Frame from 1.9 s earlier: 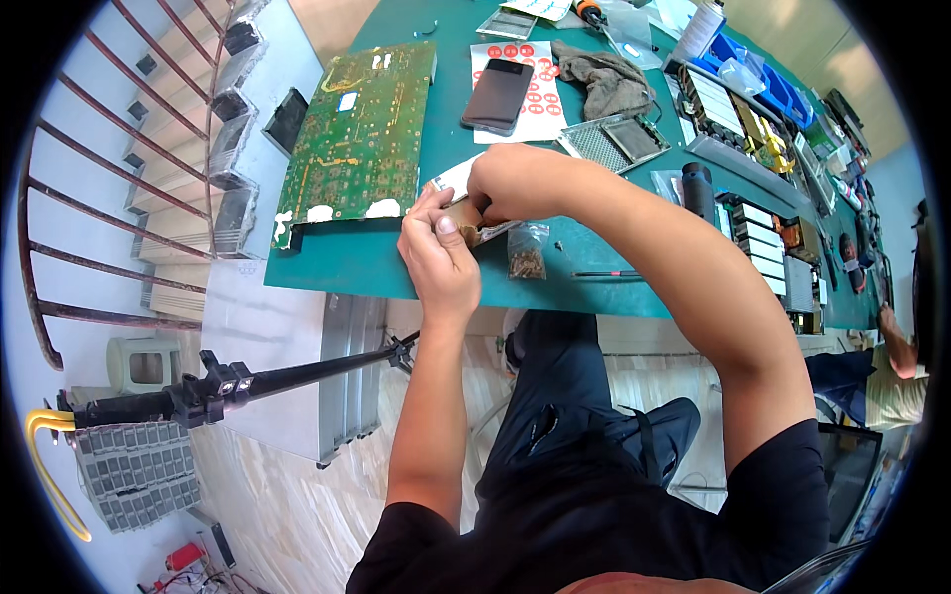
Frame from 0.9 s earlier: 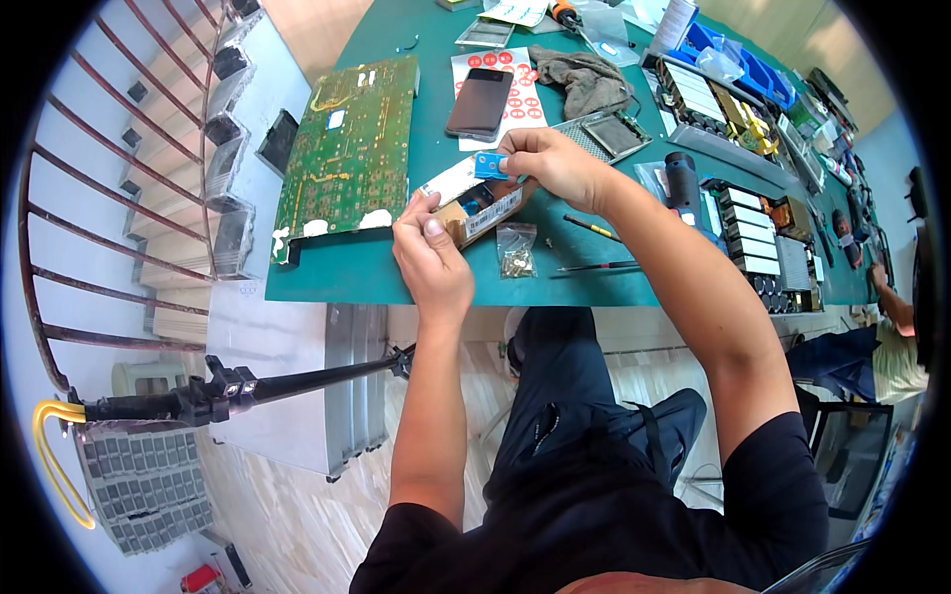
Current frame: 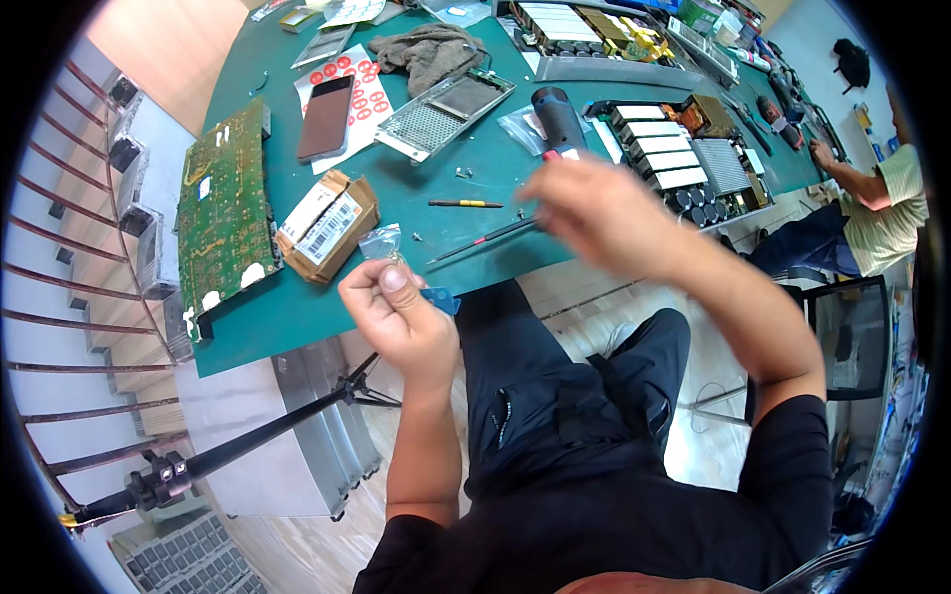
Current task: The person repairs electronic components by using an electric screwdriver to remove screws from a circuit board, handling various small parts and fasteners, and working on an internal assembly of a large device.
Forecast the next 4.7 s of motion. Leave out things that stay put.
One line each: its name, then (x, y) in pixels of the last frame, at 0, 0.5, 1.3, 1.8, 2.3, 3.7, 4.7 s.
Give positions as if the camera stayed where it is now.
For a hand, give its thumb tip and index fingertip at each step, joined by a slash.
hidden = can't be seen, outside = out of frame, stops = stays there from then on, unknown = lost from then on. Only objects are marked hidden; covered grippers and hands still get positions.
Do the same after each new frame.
blue metal angle bracket: (440, 301) (465, 334) (420, 303) (521, 287) (600, 304) (710, 310) (646, 268)
blue cordless electric screwdriver: (562, 131) (585, 192) (684, 190) (719, 436) (724, 449) (735, 413) (708, 401)
left hand: (392, 265)/(392, 264) (417, 298)/(424, 301) (361, 250)/(384, 238) (488, 208)/(523, 205) (585, 218)/(624, 221) (723, 244)/(724, 258) (665, 220)/(650, 219)
right hand: (544, 219)/(523, 201) (573, 147)/(530, 147) (664, 138)/(633, 111) (681, 393)/(691, 364) (681, 416)/(700, 388) (688, 437)/(688, 382) (665, 411)/(671, 370)

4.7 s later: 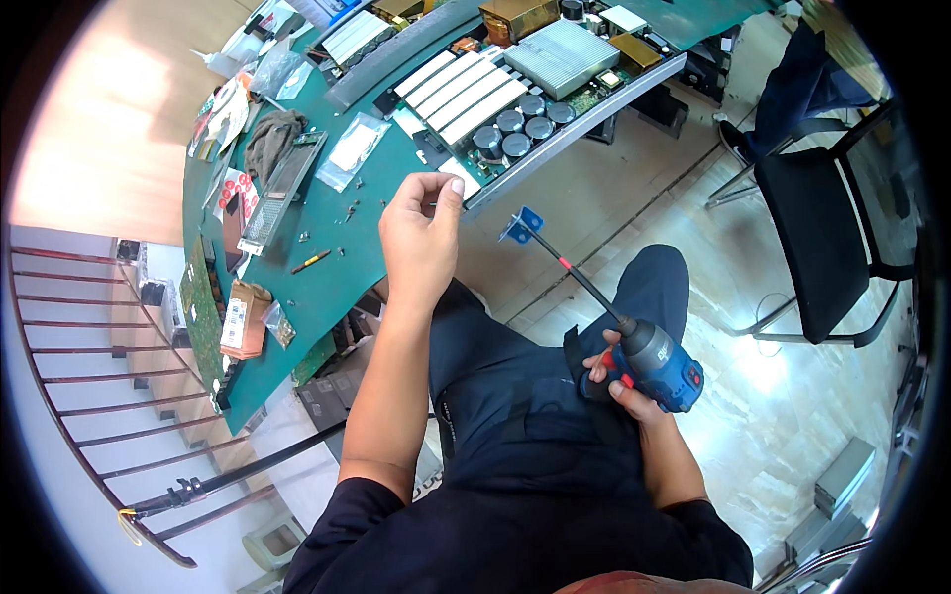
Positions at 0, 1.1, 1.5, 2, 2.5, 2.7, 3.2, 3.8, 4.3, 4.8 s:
blue metal angle bracket: (520, 226) (505, 208) (503, 209) (521, 218) (514, 202) (513, 201) (519, 214) (520, 210) (525, 214) (530, 218)
blue cordless electric screwdriver: (655, 367) (635, 333) (627, 351) (641, 382) (635, 374) (635, 374) (638, 385) (639, 387) (641, 381) (649, 398)
left hand: (458, 180)/(453, 186) (474, 180)/(472, 187) (477, 185)/(472, 191) (493, 197)/(494, 204) (485, 209)/(491, 207) (485, 210)/(491, 207) (490, 205)/(490, 206) (474, 211)/(492, 199) stops
right hand: (608, 386)/(607, 332) (590, 355)/(591, 305) (583, 359)/(579, 332) (592, 378)/(593, 329) (590, 376)/(596, 322) (590, 374)/(595, 324) (592, 380)/(594, 338) (594, 374)/(597, 348) (599, 373)/(600, 341) (601, 382)/(604, 373)

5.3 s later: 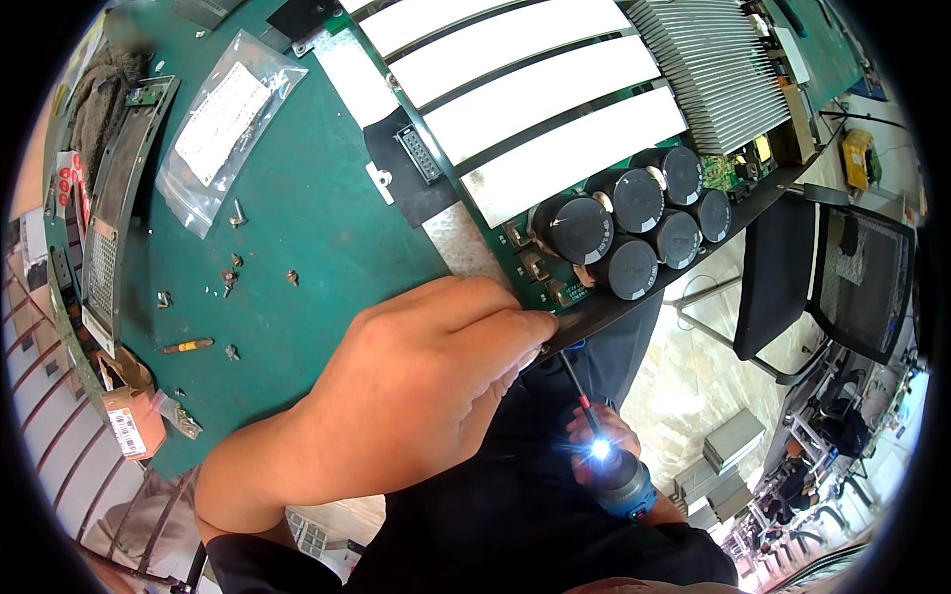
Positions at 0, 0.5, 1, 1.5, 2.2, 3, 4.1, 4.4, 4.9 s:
blue metal angle bracket: (576, 345) (566, 345) (554, 346) (541, 346) stops
blue cordless electric screwdriver: (623, 484) (625, 485) (626, 482) (638, 462) (604, 491) (697, 260) (297, 84) (249, 111) (249, 111)
left hand: (502, 349)/(542, 326) (493, 351)/(542, 325) (502, 344)/(542, 324) (470, 352)/(503, 318) (179, 418)/(151, 407) (161, 414)/(141, 398) (202, 387)/(180, 373) (198, 388)/(173, 372) (121, 382)/(97, 367)
right hand: (571, 456)/(577, 443) (571, 458)/(581, 442) (576, 451)/(588, 429) (590, 445)/(602, 413) (544, 478)/(543, 453) (821, 266)/(826, 88) outside outside/(208, 18) (282, 256)/(271, 237)

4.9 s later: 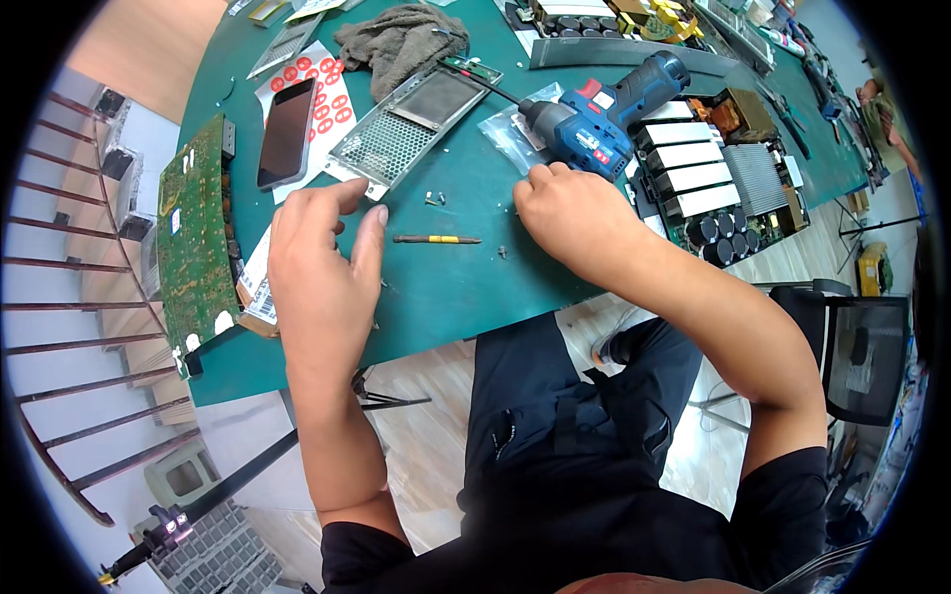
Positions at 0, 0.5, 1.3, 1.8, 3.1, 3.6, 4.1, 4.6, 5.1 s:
clear plastic bag with white label: (511, 134) (524, 131) (474, 105) (486, 176) (527, 177) (512, 192) (505, 195) (519, 196) (508, 195)
left hand: (373, 218)/(361, 187) (513, 139)/(486, 161) (431, 83)/(417, 100) (437, 168)/(435, 191) (464, 164)/(493, 188) (469, 220)/(489, 220) (467, 221)/(464, 214) (483, 208)/(482, 192) (438, 205)/(426, 196)
right hand: (546, 215)/(541, 202) (556, 206)/(557, 197) (550, 182)/(537, 180) (549, 188)/(535, 203) (589, 178)/(579, 177) (561, 193)/(567, 192) (560, 196)/(563, 198) (556, 198)/(560, 198) (570, 194)/(570, 196)

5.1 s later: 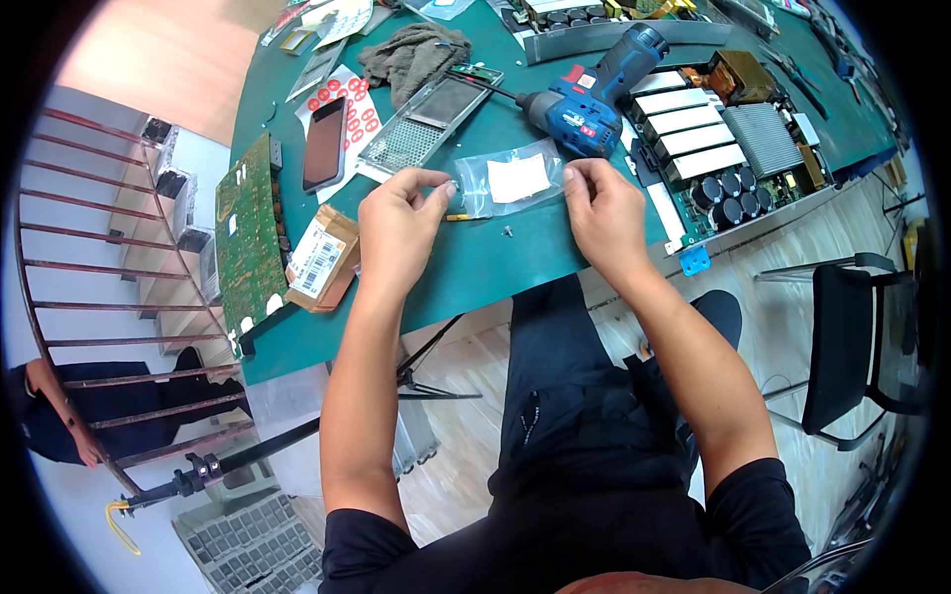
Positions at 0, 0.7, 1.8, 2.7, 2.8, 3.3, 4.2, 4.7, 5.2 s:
small metal screw: (453, 184) (555, 226) (572, 247) (573, 278) (573, 282) (583, 289) stops
left hand: (454, 190)/(445, 184) (554, 240)/(550, 217) (564, 229)/(573, 249) (566, 268)/(567, 277) (566, 266)/(568, 278) (577, 268)/(575, 283) (568, 277)/(577, 289) (578, 278)/(575, 294) (577, 278)/(576, 303)
right hand: (572, 171)/(575, 173) (564, 214)/(560, 237) (581, 258)/(589, 236) (581, 284)/(596, 274) (582, 289)/(597, 279) (589, 295)/(607, 284) (587, 303)/(604, 292) stops

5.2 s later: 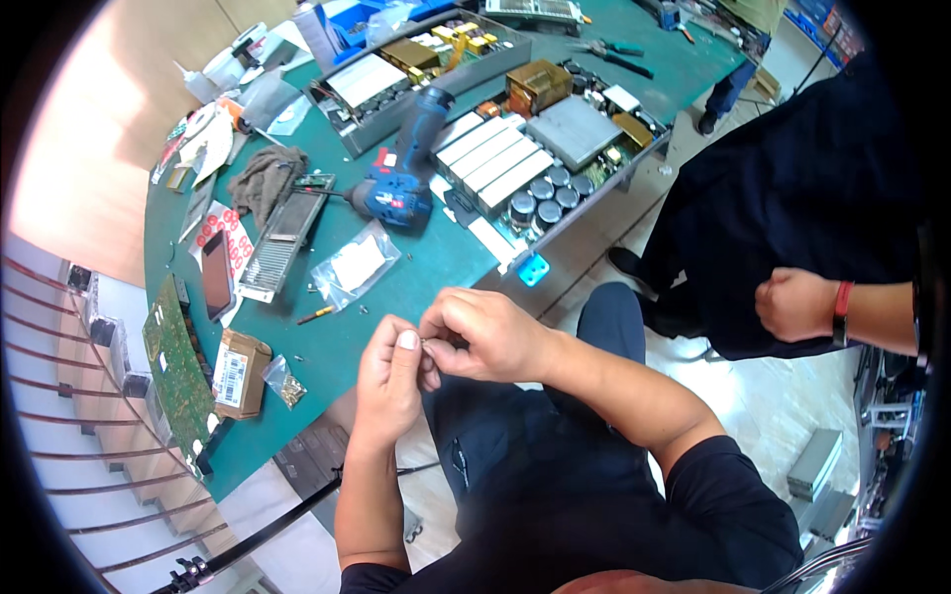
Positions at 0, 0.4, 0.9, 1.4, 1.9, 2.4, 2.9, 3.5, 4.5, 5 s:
blue cordless electric screwdriver: (397, 195) (397, 195) (397, 195) (397, 195) (397, 195) (397, 195) (397, 195) (416, 195) (694, 377) (693, 378)
small metal screw: (421, 340) (434, 321) (444, 323) hidden hidden hidden (358, 326) (326, 322) (441, 291) (505, 307)
left hand: (408, 329)/(421, 349) (415, 310)/(427, 324) (432, 324)/(435, 327) (342, 321)/(345, 329) (340, 335)/(341, 340) (358, 325)/(365, 322) (350, 331)/(368, 326) (318, 328)/(334, 326) (421, 292)/(439, 277) (488, 301)/(498, 295)
right hand: (431, 347)/(433, 331) (436, 331)/(442, 314) (447, 328)/(449, 313) (463, 191)/(469, 181) outside (380, 307)/(361, 288) (375, 335)/(352, 324) (436, 161)/(371, 166) (664, 437)/(632, 354) (684, 428)/(644, 364)

